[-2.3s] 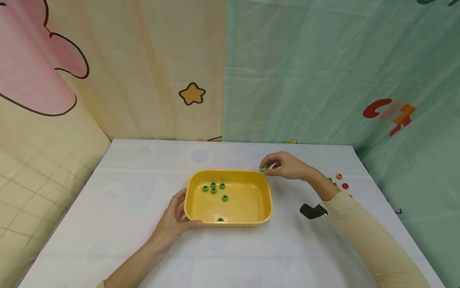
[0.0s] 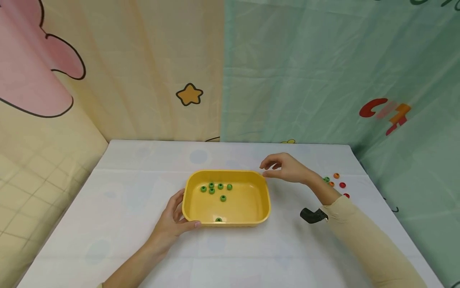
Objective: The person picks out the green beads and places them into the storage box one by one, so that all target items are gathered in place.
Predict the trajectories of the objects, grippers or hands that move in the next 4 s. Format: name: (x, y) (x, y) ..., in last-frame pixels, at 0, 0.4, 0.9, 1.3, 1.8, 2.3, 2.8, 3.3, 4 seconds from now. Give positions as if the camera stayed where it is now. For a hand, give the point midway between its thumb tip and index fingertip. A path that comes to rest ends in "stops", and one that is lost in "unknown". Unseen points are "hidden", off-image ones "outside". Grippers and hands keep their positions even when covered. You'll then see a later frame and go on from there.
right hand: (260, 172) (275, 173) (294, 170) (308, 169) (323, 172) (329, 177) (328, 178) stops

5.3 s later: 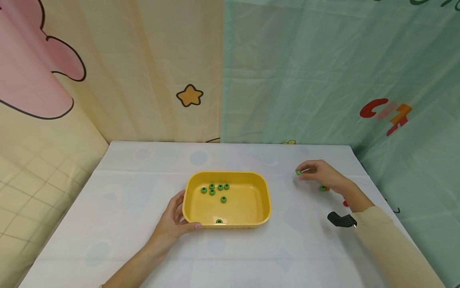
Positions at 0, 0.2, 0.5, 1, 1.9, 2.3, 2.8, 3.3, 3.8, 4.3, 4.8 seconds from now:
green bead: (298, 172) (293, 172) (286, 172) (276, 173) (256, 167) (247, 167) (239, 169) (234, 186) stops
right hand: (297, 175) (292, 175) (285, 175) (274, 175) (253, 171) (244, 170) (236, 171) (239, 171) (251, 170) (271, 168) (288, 167)

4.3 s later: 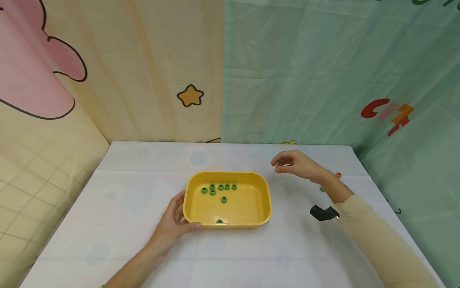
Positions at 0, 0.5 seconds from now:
right hand: (272, 168) (289, 168)

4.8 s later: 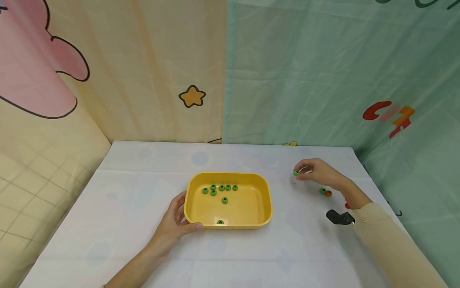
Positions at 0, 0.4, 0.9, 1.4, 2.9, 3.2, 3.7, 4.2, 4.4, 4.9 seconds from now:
green bead: (296, 173) (286, 172) (271, 174) (256, 174) (254, 204) stops
right hand: (295, 175) (285, 174) (269, 177) (255, 176) (284, 177) (294, 178) (311, 181) (319, 185) (321, 189) (320, 192)

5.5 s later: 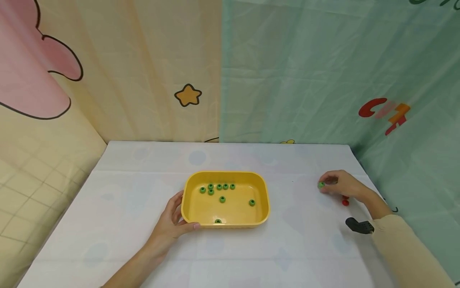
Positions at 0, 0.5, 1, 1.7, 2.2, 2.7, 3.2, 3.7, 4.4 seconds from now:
green bead: (321, 185) (313, 180) (300, 177) (287, 174) (275, 174) (262, 175) (247, 176) (236, 178) (229, 191)
right hand: (319, 187) (311, 183) (299, 179) (285, 176) (273, 177) (260, 179) (245, 180) (234, 181) (239, 180)

